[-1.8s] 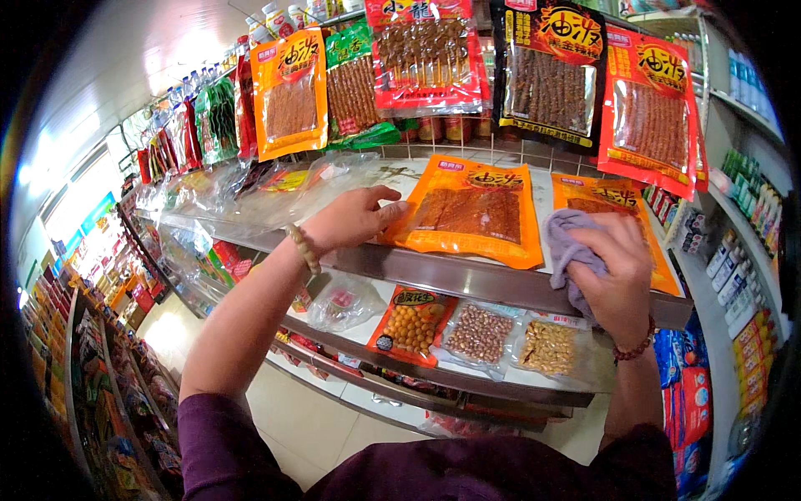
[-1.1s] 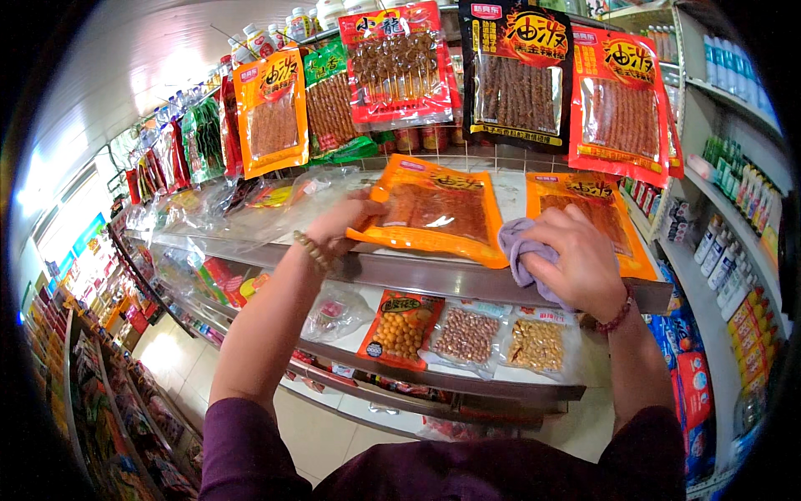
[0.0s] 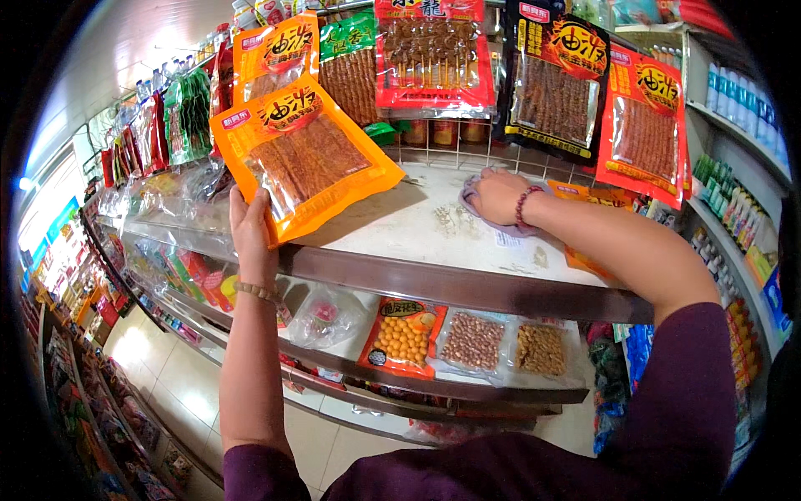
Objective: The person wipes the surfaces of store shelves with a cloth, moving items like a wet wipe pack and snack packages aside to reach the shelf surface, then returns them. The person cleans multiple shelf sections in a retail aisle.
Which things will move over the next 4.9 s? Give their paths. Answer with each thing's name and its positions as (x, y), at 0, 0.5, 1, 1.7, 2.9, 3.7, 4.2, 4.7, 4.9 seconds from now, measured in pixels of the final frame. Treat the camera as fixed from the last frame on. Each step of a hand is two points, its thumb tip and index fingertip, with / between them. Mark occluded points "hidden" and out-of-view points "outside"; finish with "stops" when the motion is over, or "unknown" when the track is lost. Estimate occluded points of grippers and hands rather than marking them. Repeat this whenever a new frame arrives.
purple cloth: (482, 204) (416, 192) (480, 226) (482, 240) (368, 226) (403, 204) (445, 221) stops
orange spicy snack pack: (303, 158) (309, 154) (297, 161) (296, 162) (295, 161) (295, 158) (185, 197) (204, 192) (204, 192)
left hand: (260, 192)/(256, 178) (272, 184)/(267, 171) (258, 192)/(254, 181) (257, 193)/(253, 179) (251, 191)/(247, 187) (246, 191)/(240, 184) (161, 226)/(160, 215) (184, 191)/(183, 209) (294, 172)/(299, 176)
right hand: (474, 202)/(483, 197) (423, 195)/(419, 187) (484, 229)/(467, 221) (493, 256)/(466, 238) (365, 228)/(349, 225) (396, 201)/(382, 196) (456, 228)/(428, 219) (450, 227)/(428, 217) (448, 229)/(429, 218)

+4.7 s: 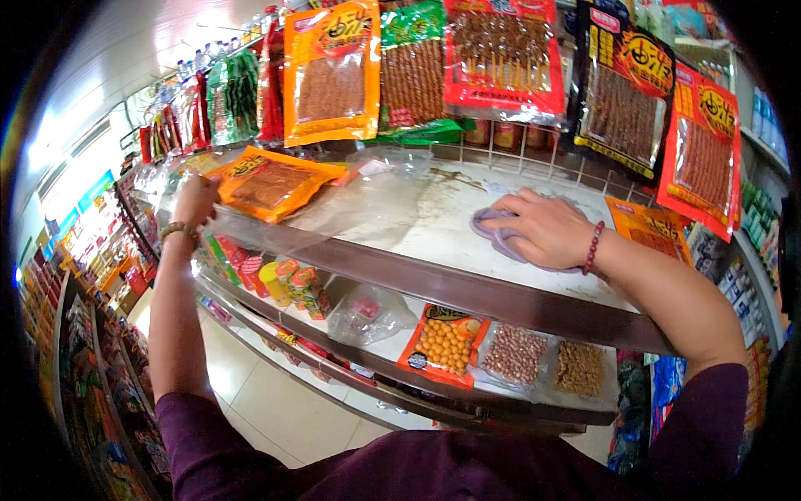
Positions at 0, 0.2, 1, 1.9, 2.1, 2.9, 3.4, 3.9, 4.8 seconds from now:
purple cloth: (503, 230) (501, 230) (463, 210) (486, 252) (411, 215) (498, 255) (332, 219) (367, 225) (359, 221)
clear plastic bag: (365, 198) (374, 192) (325, 173) (327, 174) (329, 170) (330, 169) (335, 165) stops
left hand: (225, 177)/(223, 196) (354, 168)/(357, 172) (343, 179)/(338, 177) (325, 178)/(330, 161) (327, 176)/(332, 160) (313, 160)/(322, 169) (314, 157)/(328, 160) (321, 155)/(327, 160) (323, 157)/(330, 161)
right hand: (511, 239)/(488, 226) (508, 240)/(488, 227) (467, 218)/(447, 207) (499, 263)/(462, 254) (419, 222)/(393, 215) (522, 272)/(480, 270) (329, 229)/(317, 226) (376, 236)/(353, 228) (362, 218)/(349, 212)

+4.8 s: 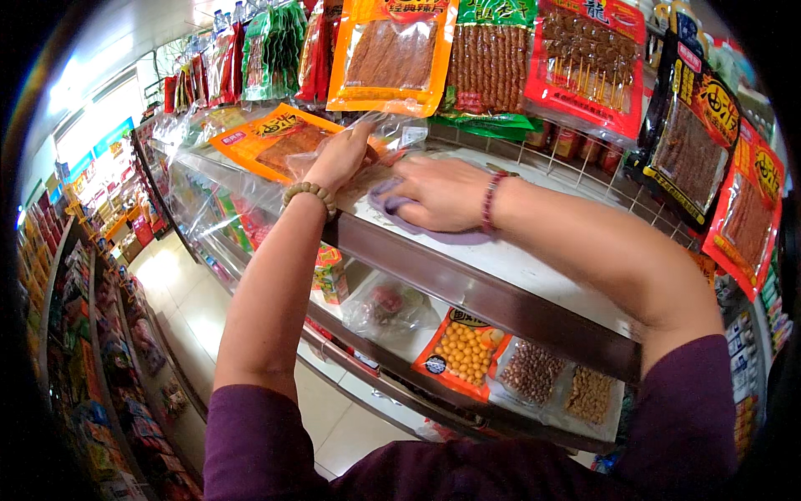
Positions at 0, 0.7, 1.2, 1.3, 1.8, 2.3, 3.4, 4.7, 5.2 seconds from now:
purple cloth: (403, 209) (396, 215) (598, 255) (591, 228) (533, 206) (605, 227) (609, 279) (607, 245) (595, 216)
small white paper label: (528, 188) (528, 188) (528, 188) (528, 188) (504, 204) (528, 279) stops
left hand: (366, 129)/(370, 135) (357, 133)/(361, 134) (347, 131)/(359, 133) stops
right hand: (407, 207)/(392, 197) (412, 236)/(382, 222) (605, 268)/(581, 251) (598, 240)/(579, 222) (536, 213)/(519, 203) (607, 230)/(591, 217) (610, 278)/(597, 270) (604, 232)/(605, 230) (589, 206)/(589, 202)

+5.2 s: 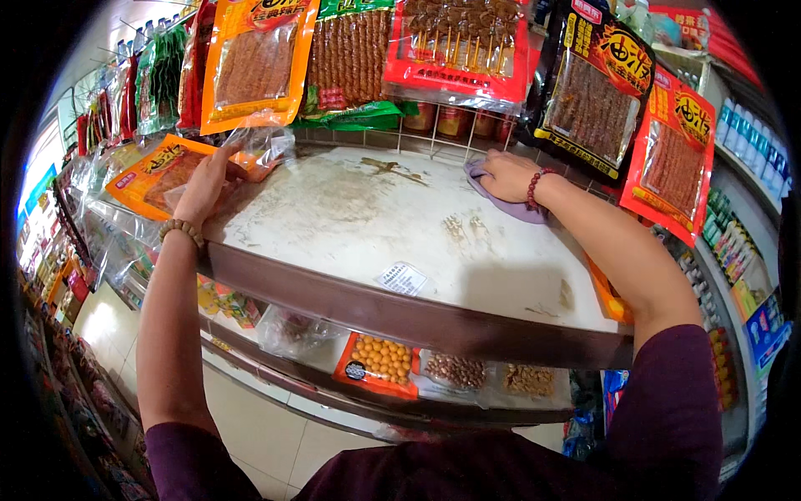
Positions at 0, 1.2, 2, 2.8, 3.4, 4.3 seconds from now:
purple cloth: (496, 190) (464, 203) (466, 239) (444, 246) (394, 216) (290, 241)
right hand: (487, 181)/(488, 177) (463, 205)/(450, 196) (470, 244)/(449, 229) (450, 255)/(424, 237) (404, 228)/(384, 212) (298, 256)/(273, 245)

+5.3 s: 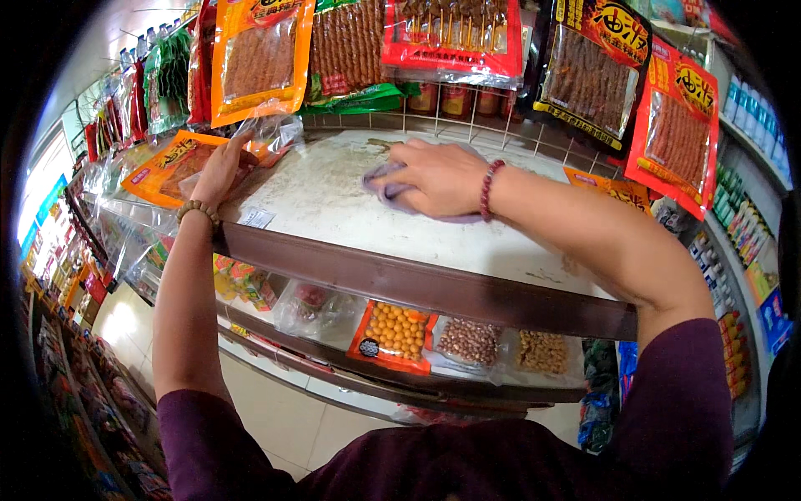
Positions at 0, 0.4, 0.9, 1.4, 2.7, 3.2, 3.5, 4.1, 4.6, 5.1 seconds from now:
purple cloth: (398, 190) (440, 231) (440, 247) (380, 201) (385, 172) (359, 191) (477, 235) (412, 203) (536, 179) (536, 175)
clear plastic bag: (265, 139) (263, 142) (260, 143) (263, 143) (262, 144) (266, 142) (262, 142) (264, 141) (266, 141) (244, 146)
left hand: (241, 141)/(254, 138) (241, 143)/(251, 140) (238, 142)/(250, 139) (239, 144)/(250, 139) (242, 156)/(248, 137) (245, 145)/(254, 139) (240, 140)/(251, 138) (240, 140)/(253, 142) (243, 131)/(254, 128) (526, 170)/(513, 124)
right hand: (402, 199)/(377, 192) (448, 239)/(414, 229) (450, 262)/(414, 254) (393, 212)/(364, 205) (386, 170)/(375, 167) (368, 202)/(345, 193) (491, 243)/(452, 232) (421, 202)/(390, 195) (552, 116)/(510, 124) (557, 99)/(507, 110)

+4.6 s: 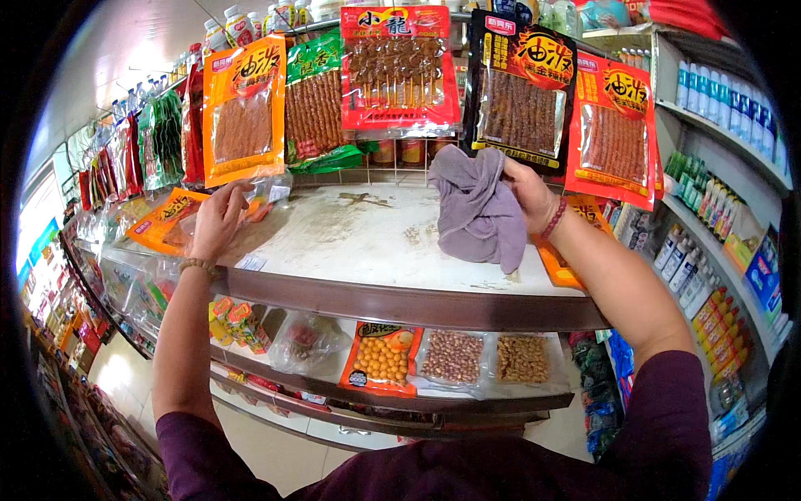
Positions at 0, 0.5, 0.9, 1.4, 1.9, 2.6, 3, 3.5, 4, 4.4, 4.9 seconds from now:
purple cloth: (478, 208) (476, 204) (383, 180) (386, 250) (395, 263) (469, 235) (490, 210) (473, 249) (471, 207) (474, 230) (482, 226)
clear plastic bag: (257, 198) (237, 202) stops
left hand: (237, 189)/(246, 187) (465, 202)/(454, 165) (378, 138)/(389, 145) (379, 216)/(398, 183) (414, 274)/(429, 247) (489, 234)/(488, 213) (507, 209)/(492, 189) (476, 258)/(482, 234) (489, 199)/(476, 196) (482, 235)/(485, 222) (507, 229)/(500, 213)
right hand: (485, 152)/(450, 166) (484, 137)/(446, 154) (473, 147)/(460, 146) (461, 168)/(450, 167) (483, 149)/(472, 148) (514, 184)/(507, 183) (535, 192)/(532, 194) (523, 203)/(519, 204) (521, 196)/(520, 196) (530, 191)/(524, 192) (520, 192)/(516, 192)

